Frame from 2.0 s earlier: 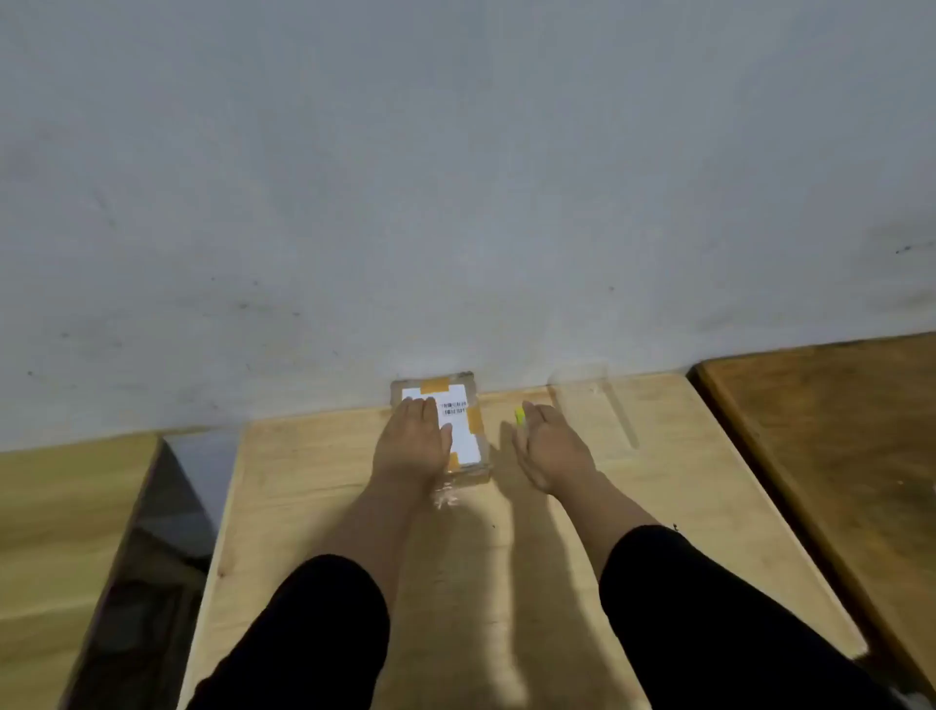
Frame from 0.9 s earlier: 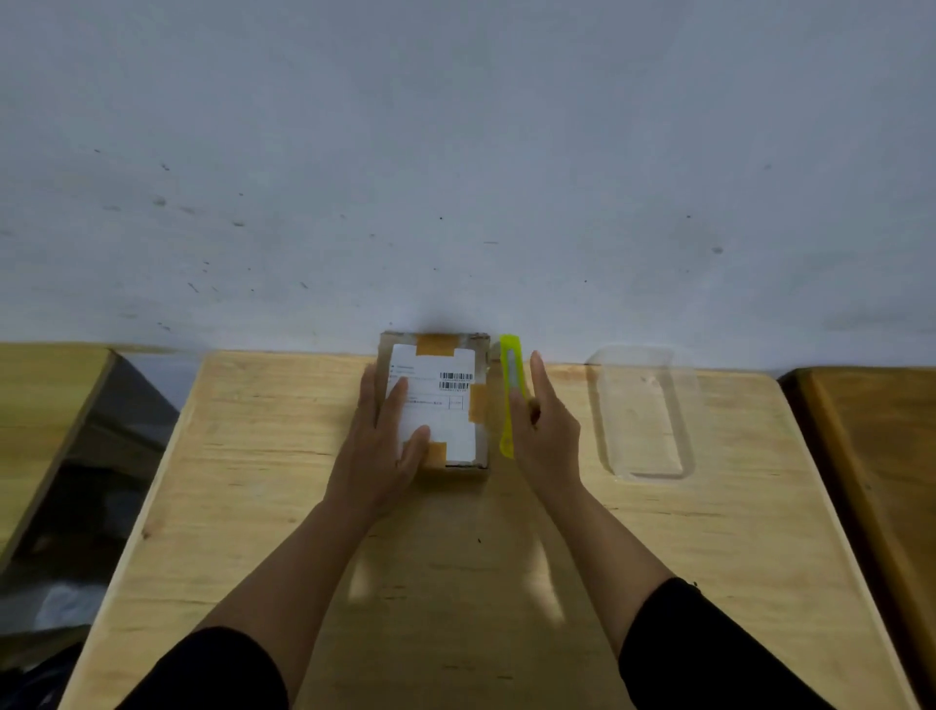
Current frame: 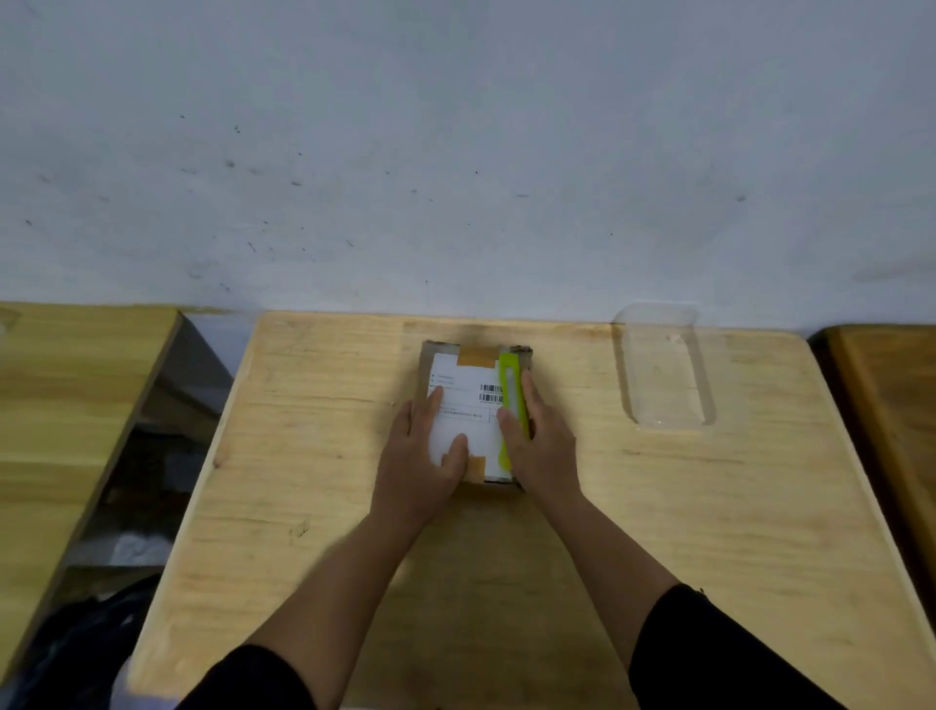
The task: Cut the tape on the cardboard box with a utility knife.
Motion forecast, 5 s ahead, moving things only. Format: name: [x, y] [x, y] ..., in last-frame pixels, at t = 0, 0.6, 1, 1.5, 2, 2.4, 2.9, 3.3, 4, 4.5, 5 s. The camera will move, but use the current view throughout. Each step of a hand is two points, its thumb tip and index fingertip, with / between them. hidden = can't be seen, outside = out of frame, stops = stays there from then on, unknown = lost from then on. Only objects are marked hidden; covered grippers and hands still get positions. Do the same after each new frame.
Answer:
cardboard box with white label: [474, 416] [461, 557] [469, 554] [476, 554] [476, 548] [479, 550] [479, 549] [478, 553] [474, 555] [472, 552] [466, 551]
yellow-green utility knife: [510, 405] [513, 533] [533, 525] [531, 534] [519, 529] [514, 456] [503, 442] [503, 439] [530, 442] [558, 456] [567, 586]
left hand: [464, 434]/[434, 383] [443, 579]/[407, 499] [442, 525]/[410, 465] [444, 527]/[410, 466] [442, 507]/[407, 453] [442, 505]/[405, 451] [440, 506]/[403, 452] [441, 509]/[404, 454] [442, 510]/[402, 454] [435, 505]/[396, 453] [438, 541]/[418, 481]
right hand: [504, 404]/[526, 363] [513, 554]/[522, 496] [534, 547]/[530, 485] [530, 550]/[517, 501] [528, 538]/[513, 497] [534, 468]/[507, 440] [519, 443]/[490, 429] [520, 441]/[488, 427] [550, 441]/[513, 431] [575, 463]/[546, 434] [580, 613]/[572, 560]

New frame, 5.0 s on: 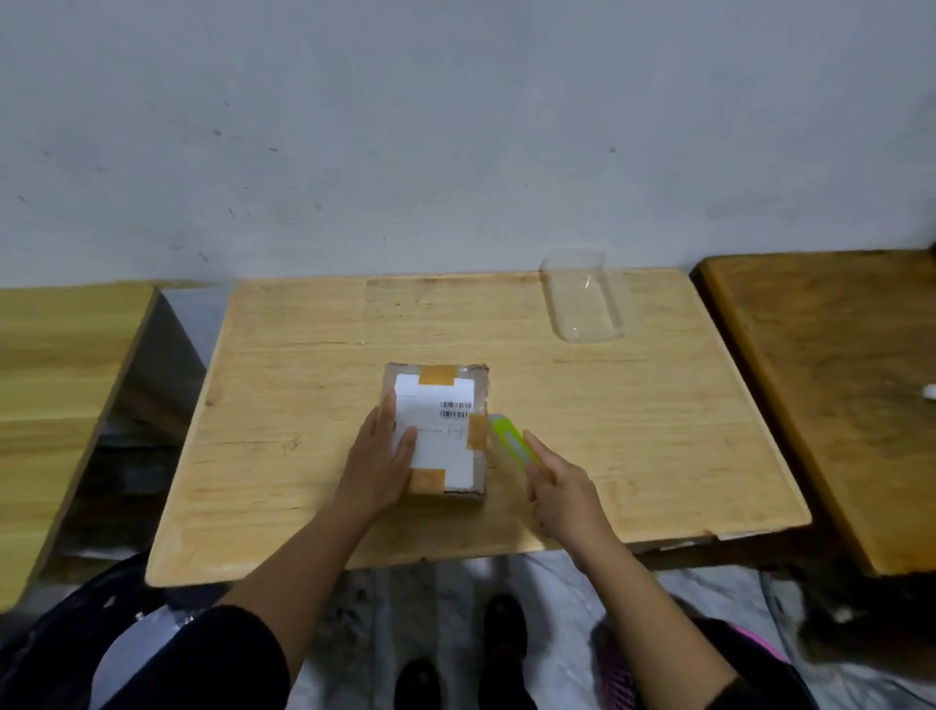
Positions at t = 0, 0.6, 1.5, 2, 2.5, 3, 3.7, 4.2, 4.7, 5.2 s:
yellow-green utility knife: [516, 444] [507, 437] [507, 443] [511, 466] [530, 492] [445, 494] [490, 500] [484, 466] [488, 483] [496, 480]
left hand: [413, 423]/[392, 382] [410, 425]/[387, 380] [409, 427]/[385, 382] [412, 428]/[389, 383] [408, 427]/[392, 384] [394, 433]/[387, 393] stops
right hand: [527, 459]/[518, 425] [517, 451]/[515, 419] [518, 456]/[514, 423] [522, 481]/[516, 445] [548, 508]/[537, 470] [474, 493]/[438, 472] [517, 495]/[476, 482] [492, 480]/[492, 445] [490, 502]/[492, 446] [494, 514]/[501, 471]

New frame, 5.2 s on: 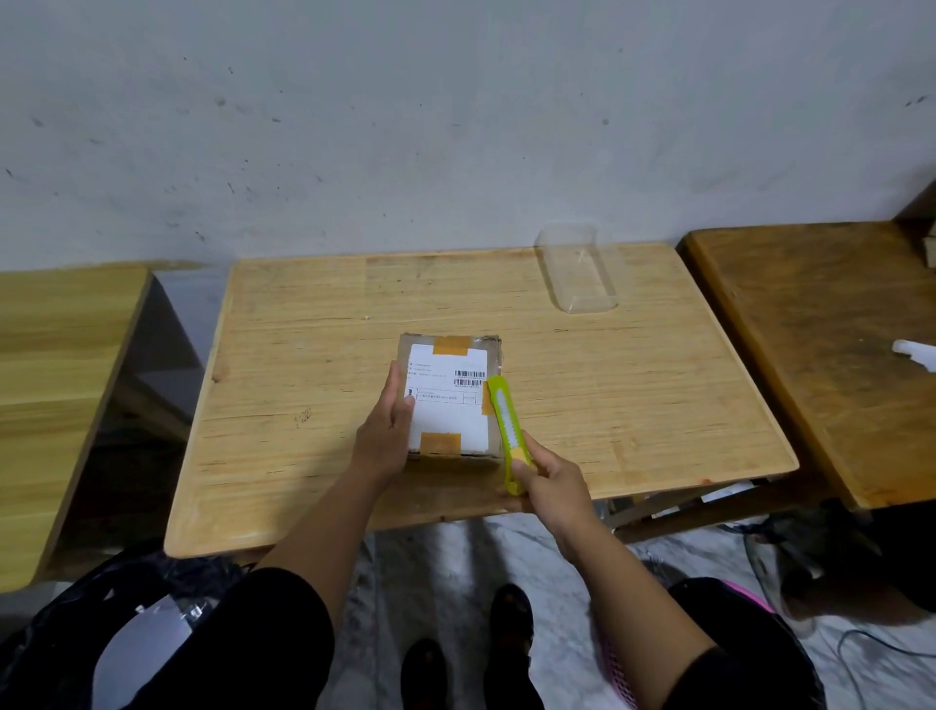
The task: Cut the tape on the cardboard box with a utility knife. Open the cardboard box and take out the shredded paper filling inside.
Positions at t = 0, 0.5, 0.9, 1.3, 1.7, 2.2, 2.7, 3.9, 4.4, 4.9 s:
cardboard box with white label: [449, 397] [452, 399] [453, 397] [451, 399] [446, 401] [442, 358] [442, 348] [446, 337] stops
yellow-green utility knife: [509, 433] [532, 345] [523, 290] [521, 282] stops
left hand: [409, 393]/[396, 359] [411, 391]/[394, 360] [410, 386]/[397, 355] [407, 398]/[393, 383] [419, 416]/[388, 398] [386, 327]/[349, 328] [441, 393]/[376, 324] [428, 367]/[373, 331] [451, 373]/[426, 300] [456, 382]/[423, 314]
right hand: [509, 464]/[513, 426] [531, 377]/[541, 358] [526, 309]/[536, 302] [524, 301]/[530, 301] [483, 335]/[473, 332] [502, 359]/[513, 341] [486, 384]/[485, 374] [487, 264]/[484, 248] [464, 374]/[442, 299] [452, 374]/[436, 309]

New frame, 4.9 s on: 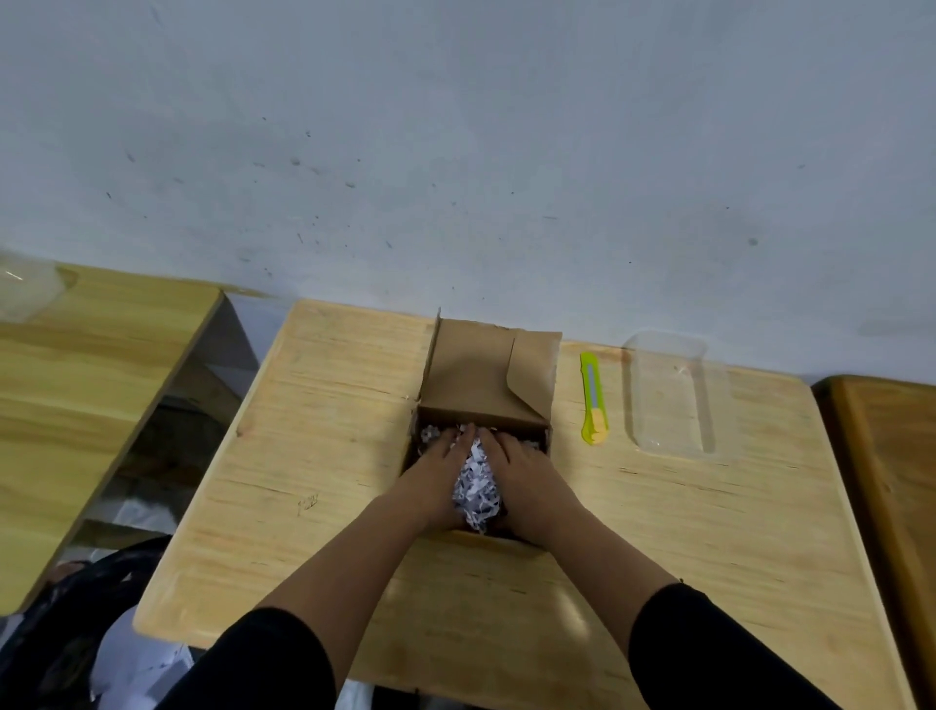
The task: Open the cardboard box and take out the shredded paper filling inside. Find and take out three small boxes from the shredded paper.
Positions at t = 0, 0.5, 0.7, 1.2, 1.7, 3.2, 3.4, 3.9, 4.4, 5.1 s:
bundle of white shredded paper: [475, 480] [476, 483] [479, 476] [483, 437] [630, 443] [681, 546] stops
small clump of white paper scraps: hidden hidden hidden [466, 493] [466, 493] [466, 493] [466, 493] [466, 493] [450, 477] [452, 472]
left hand: [481, 510]/[467, 415] [489, 505]/[486, 438] [491, 506]/[487, 431] [484, 479]/[485, 396] [618, 503]/[644, 390] [569, 475]/[556, 420] [467, 463]/[447, 405] [430, 450]/[418, 391] stops
right hand: [478, 504]/[480, 420] [480, 504]/[479, 426] [472, 503]/[477, 429] [473, 483]/[475, 386] [624, 505]/[647, 380] [618, 487]/[618, 439] [537, 486]/[544, 441] [473, 463]/[524, 429] [460, 453]/[480, 426] [433, 495]/[463, 440]

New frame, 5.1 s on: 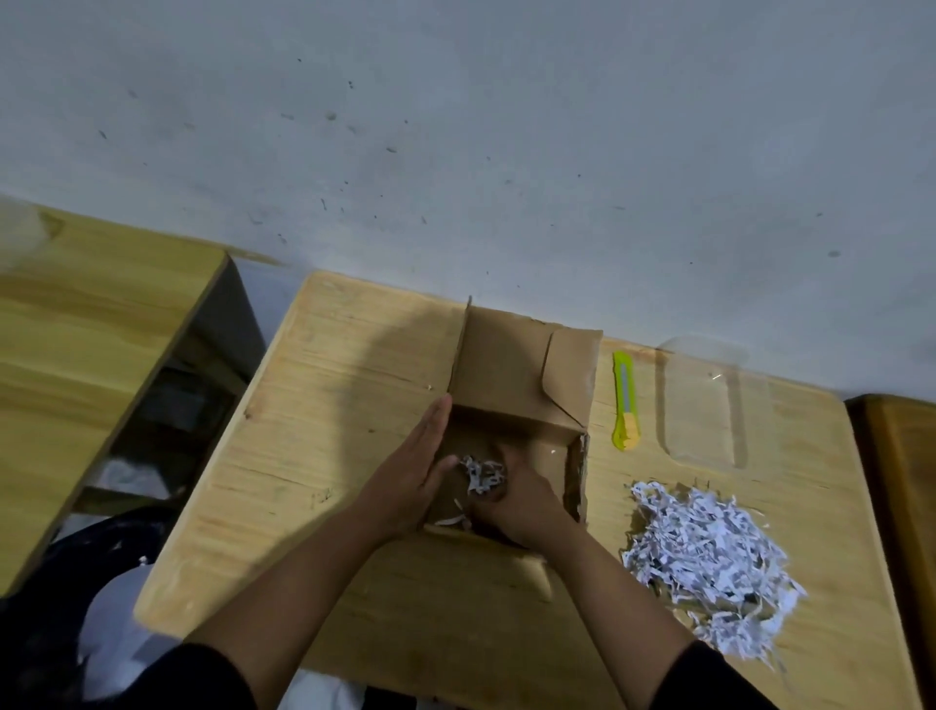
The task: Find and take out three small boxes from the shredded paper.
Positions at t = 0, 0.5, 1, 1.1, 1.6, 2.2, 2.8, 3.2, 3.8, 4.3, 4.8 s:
small clump of white paper scraps: [480, 474] [472, 467] [452, 474] [451, 477] [453, 474] [600, 455] hidden hidden hidden hidden hidden
right hand: [460, 499]/[490, 439] [463, 515]/[491, 430] [446, 503]/[449, 434] [444, 497]/[445, 439] [456, 467]/[451, 456] [605, 464]/[603, 451] [538, 450]/[549, 426] [499, 479]/[528, 468] [534, 466]/[562, 435] [494, 479]/[510, 443] [518, 500]/[555, 436]

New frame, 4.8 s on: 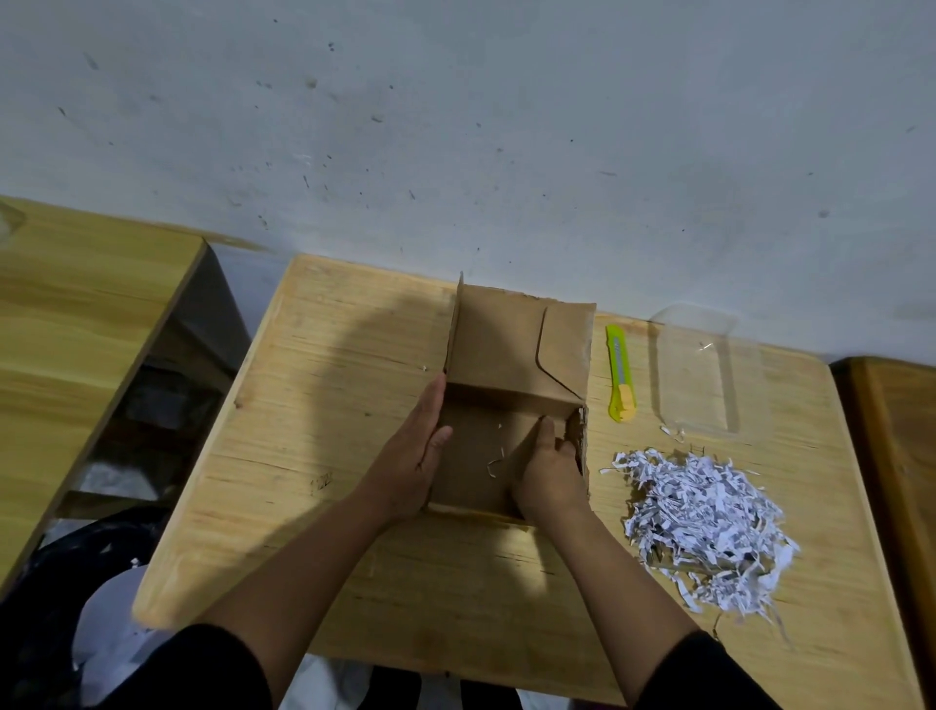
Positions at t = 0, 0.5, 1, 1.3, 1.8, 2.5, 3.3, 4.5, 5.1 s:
bundle of white shredded paper: [706, 524] [706, 524] [706, 524] [706, 524] [706, 524] [706, 524] [706, 524] [681, 516] [686, 507]
left hand: [451, 423]/[442, 373] [451, 424]/[440, 371] [452, 425]/[441, 372] [450, 424]/[441, 372] [451, 423]/[440, 371] [450, 426]/[440, 372] [477, 421]/[481, 396] [692, 509]/[707, 477] [649, 484]/[650, 446]
right hand: [518, 475]/[553, 411] [494, 467]/[518, 414] [509, 454]/[526, 435] [495, 460]/[507, 420] [495, 455]/[501, 425] [493, 424]/[492, 423] [607, 432]/[600, 433] [743, 524]/[713, 493] [804, 515]/[783, 476]

